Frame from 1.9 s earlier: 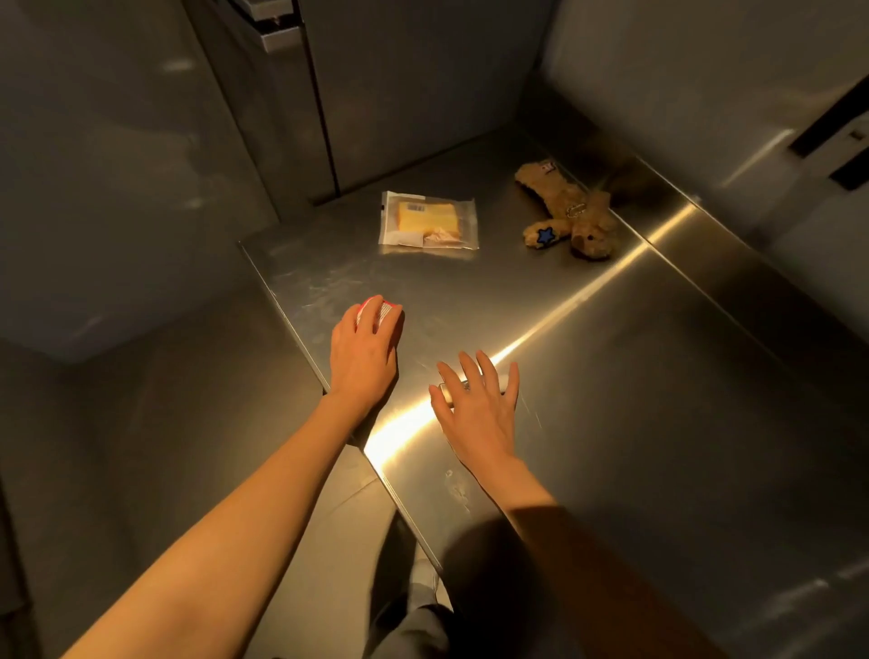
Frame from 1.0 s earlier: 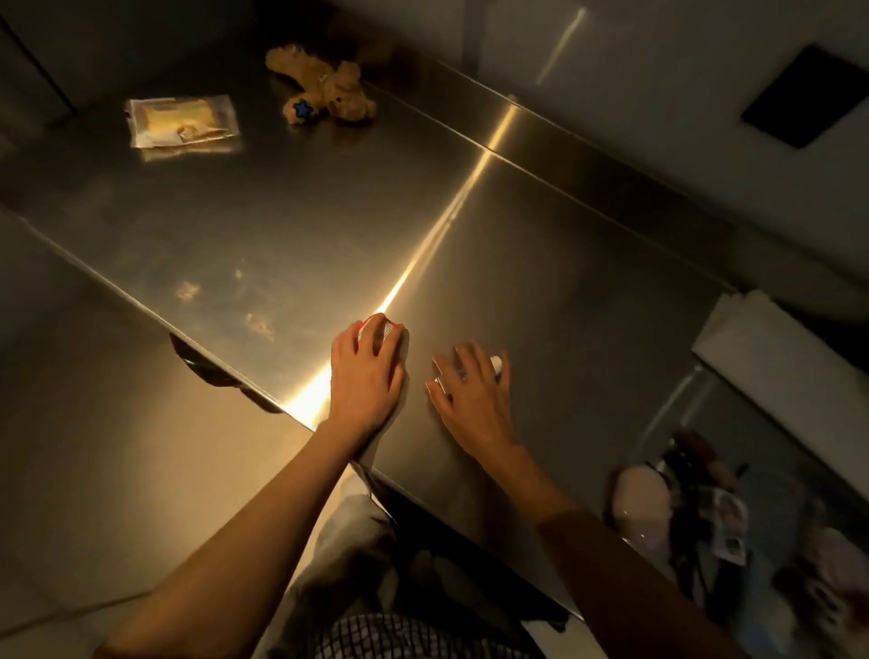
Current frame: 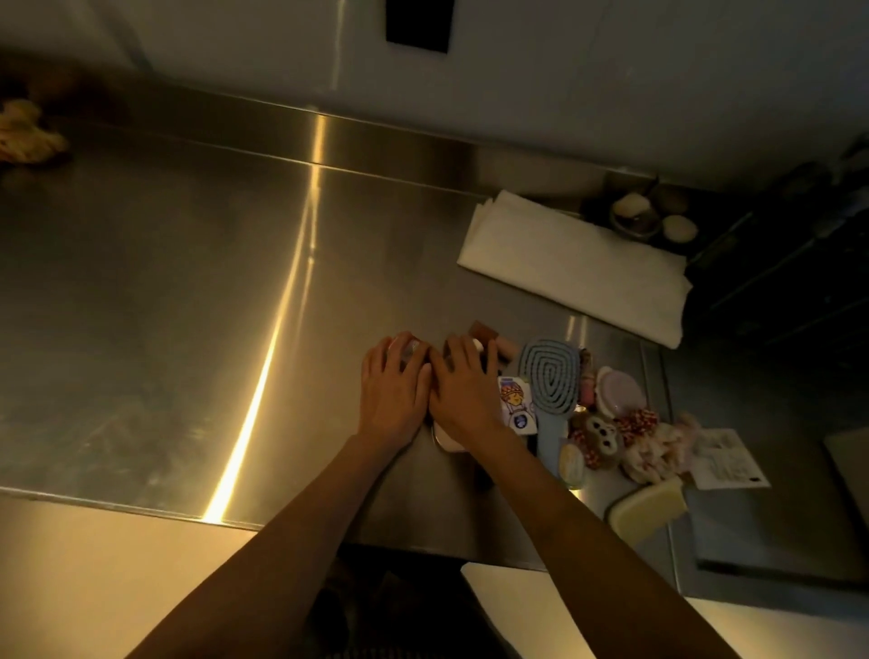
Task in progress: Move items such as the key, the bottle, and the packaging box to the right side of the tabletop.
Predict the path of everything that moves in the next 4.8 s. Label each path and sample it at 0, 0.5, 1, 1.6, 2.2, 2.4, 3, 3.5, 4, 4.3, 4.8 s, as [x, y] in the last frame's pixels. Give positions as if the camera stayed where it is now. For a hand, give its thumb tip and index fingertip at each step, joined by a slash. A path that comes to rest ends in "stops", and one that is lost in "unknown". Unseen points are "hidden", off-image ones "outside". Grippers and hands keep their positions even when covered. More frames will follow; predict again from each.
small red packaging box: [407, 351] [407, 347] [418, 355] [432, 365] stops
small dark bottle with white cap: [466, 353] [471, 352] [493, 367] stops
clear packet with yellow contents: outside outside outside outside outside outside outside outside [0, 268] [95, 296] [281, 323]
brown teddy bear keychain: [24, 133] [24, 133] [24, 133] [24, 133] [24, 133] [24, 133] outside [54, 176] [161, 232] [249, 265] [395, 297]
left hand: [423, 361]/[420, 350] [416, 358]/[412, 341] [274, 337]/[263, 313] outside outside outside outside outside [30, 249]/[36, 242] [127, 279]/[131, 265] [314, 314]/[311, 295]
right hand: [424, 376]/[432, 343] [427, 369]/[436, 340] [327, 324]/[336, 305] [54, 288]/[85, 277] outside outside outside outside [96, 225]/[100, 201] [192, 259]/[198, 233] [359, 295]/[362, 270]

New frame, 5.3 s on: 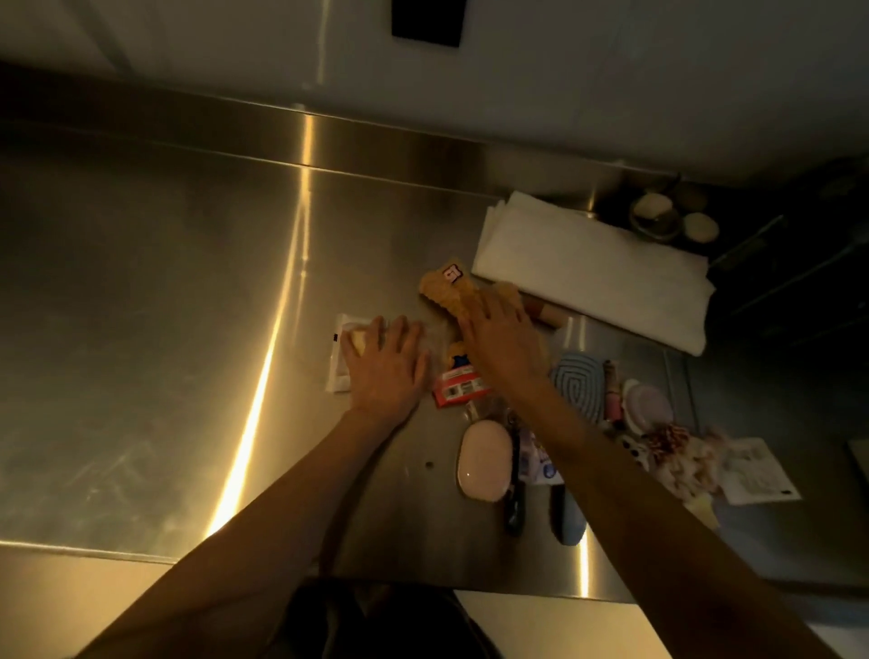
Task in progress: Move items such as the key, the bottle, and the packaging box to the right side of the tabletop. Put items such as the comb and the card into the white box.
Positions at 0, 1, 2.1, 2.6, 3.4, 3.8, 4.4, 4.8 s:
clear packet with yellow contents: [377, 355] [377, 361] [397, 362] stops
brown teddy bear keychain: [478, 312] [485, 316] [499, 326] stops
yellow comb with brown handle: [702, 511] [702, 511] [702, 511] [702, 511] [698, 532] [749, 531] [668, 513] [664, 511]
flat white printed sachet: [755, 472] [755, 472] [755, 472] [755, 472] [751, 470] [841, 475] outside outside
left hand: [424, 351]/[415, 325] [453, 340]/[444, 315] [760, 549]/[740, 502] [710, 558]/[677, 509] [756, 553]/[717, 516] [806, 535]/[787, 505] [756, 489]/[752, 454] [761, 492]/[763, 486]
right hand: [464, 317]/[469, 290] [496, 328]/[500, 310] [826, 552]/[831, 520] [779, 530]/[789, 492] [785, 506]/[782, 477] outside outside outside

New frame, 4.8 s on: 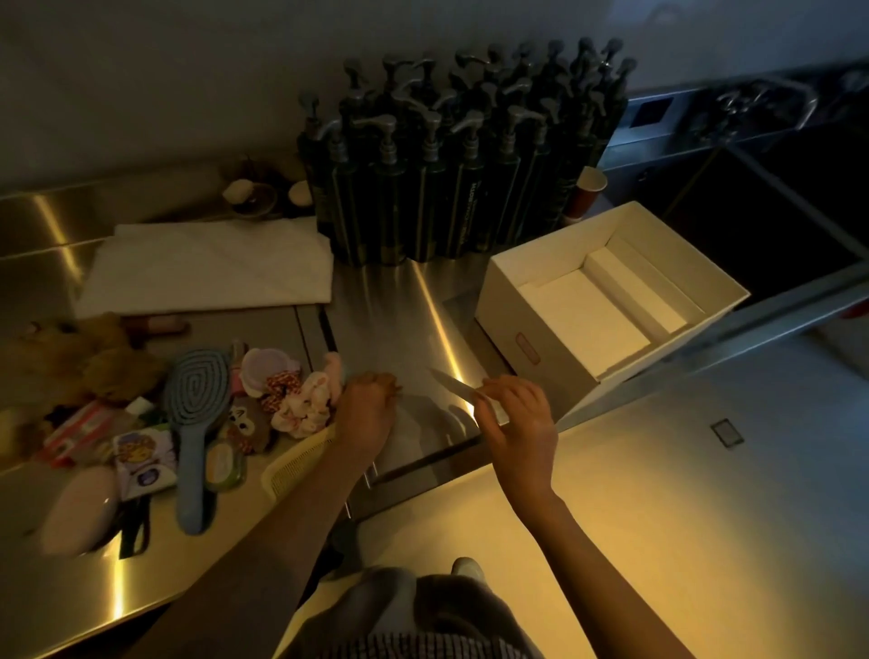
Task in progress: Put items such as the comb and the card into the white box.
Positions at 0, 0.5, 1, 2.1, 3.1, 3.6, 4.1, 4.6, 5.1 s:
yellow comb with brown handle: [312, 451] [395, 362] [486, 280] [638, 220] [550, 290] [565, 283] stops
flat white printed sachet: [459, 386] [486, 358] [586, 287] [740, 183] [690, 196] [651, 192] [577, 303] [570, 337] [570, 337]
left hand: [390, 393]/[394, 387] [415, 364]/[410, 335] [520, 295]/[510, 253] [677, 218]/[676, 189] [631, 257]/[613, 243] [626, 230]/[589, 212] [611, 297]/[572, 283] [616, 312]/[579, 305] [632, 343]/[587, 341]
right hand: [479, 396]/[479, 389] [512, 364]/[511, 358] [630, 299]/[625, 291] [782, 178]/[765, 173] [723, 192]/[715, 186] [683, 180]/[674, 178] [596, 291]/[584, 292] [604, 292]/[570, 276] [660, 296]/[626, 272]

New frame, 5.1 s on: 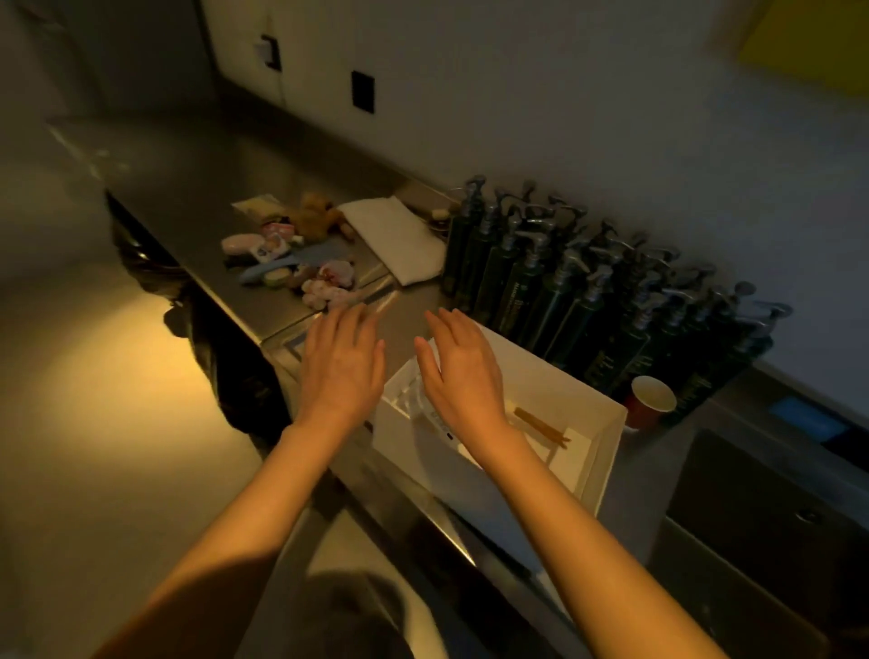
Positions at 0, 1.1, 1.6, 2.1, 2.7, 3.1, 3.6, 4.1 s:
red checked scrunchie with plush face: [312, 276] [312, 276] [312, 276] [312, 276] [322, 284] [324, 290] [339, 260] [413, 246]
pale pink floral scrunchie: [330, 294] [330, 294] [324, 292] [337, 303] [335, 288] [332, 290] [342, 279] [404, 250]
left hand: [377, 341]/[367, 317] [255, 281]/[261, 255] [278, 285]/[281, 269] [290, 270]/[300, 263] [297, 296]/[311, 269] [306, 292]/[319, 273] [319, 257]/[332, 235] [382, 239]/[402, 209]
right hand: [422, 340]/[432, 317] [311, 291]/[319, 284] [302, 291]/[322, 270] [310, 292]/[327, 282] [318, 272]/[328, 270] [315, 274]/[325, 268] [321, 256]/[333, 252] [383, 222]/[394, 215]

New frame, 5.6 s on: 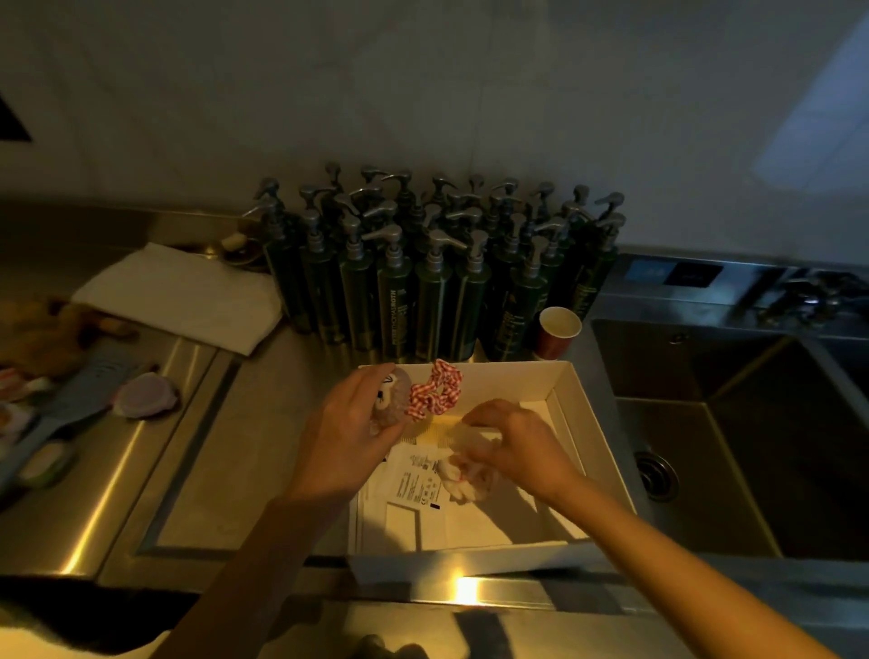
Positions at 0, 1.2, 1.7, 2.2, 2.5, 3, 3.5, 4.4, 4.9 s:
red checked scrunchie with plush face: [417, 394] [497, 444] stops
round lilac container: [144, 395] [144, 395] [144, 395] [144, 395] [144, 395] [137, 394] [154, 396] [137, 416] [163, 342]
small clear and green case: [46, 463] [46, 463] [46, 463] [46, 463] [46, 463] [46, 463] [45, 460] [56, 457] [89, 355]
left hand: [409, 418]/[395, 364] [506, 410]/[505, 366] [307, 395]/[288, 369] [54, 525]/[31, 512] [30, 502]/outside [20, 482]/[6, 453] [37, 488]/[26, 453] [58, 475]/[76, 423] [110, 376]/[102, 327]
right hand: [462, 449]/[462, 419] [546, 412]/[551, 384] [365, 373]/[369, 341] [120, 465]/[138, 427] [71, 452]/[102, 423] [91, 432]/[109, 395] [116, 421]/[134, 382] [108, 442]/[133, 389] [140, 368]/[166, 312]

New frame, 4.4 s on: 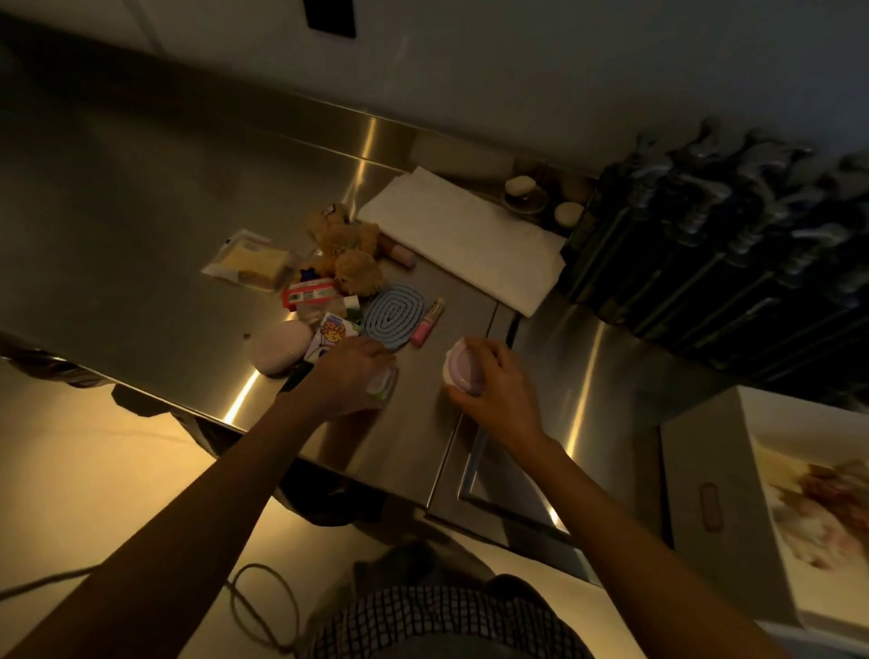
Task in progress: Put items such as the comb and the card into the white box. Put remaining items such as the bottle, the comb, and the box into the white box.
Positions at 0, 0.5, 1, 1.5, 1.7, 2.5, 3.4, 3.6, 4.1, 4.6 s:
round lilac container: [466, 367] [557, 313] outside outside outside [818, 501] [849, 529] [849, 529] [849, 529] hidden
small clear and green case: [383, 382] [471, 306] outside outside outside [814, 449] [810, 490] [820, 494] outside hidden
left hand: [388, 401]/[397, 353] [486, 332]/[479, 277] outside outside [863, 508]/[867, 430] [805, 473]/[796, 397] [793, 508]/[805, 469] [806, 515]/[820, 468] outside [634, 460]/[599, 419]
right hand: [447, 387]/[468, 339] [530, 335]/[565, 281] outside outside outside [781, 489]/[767, 433] outside outside outside [742, 439]/[732, 389]

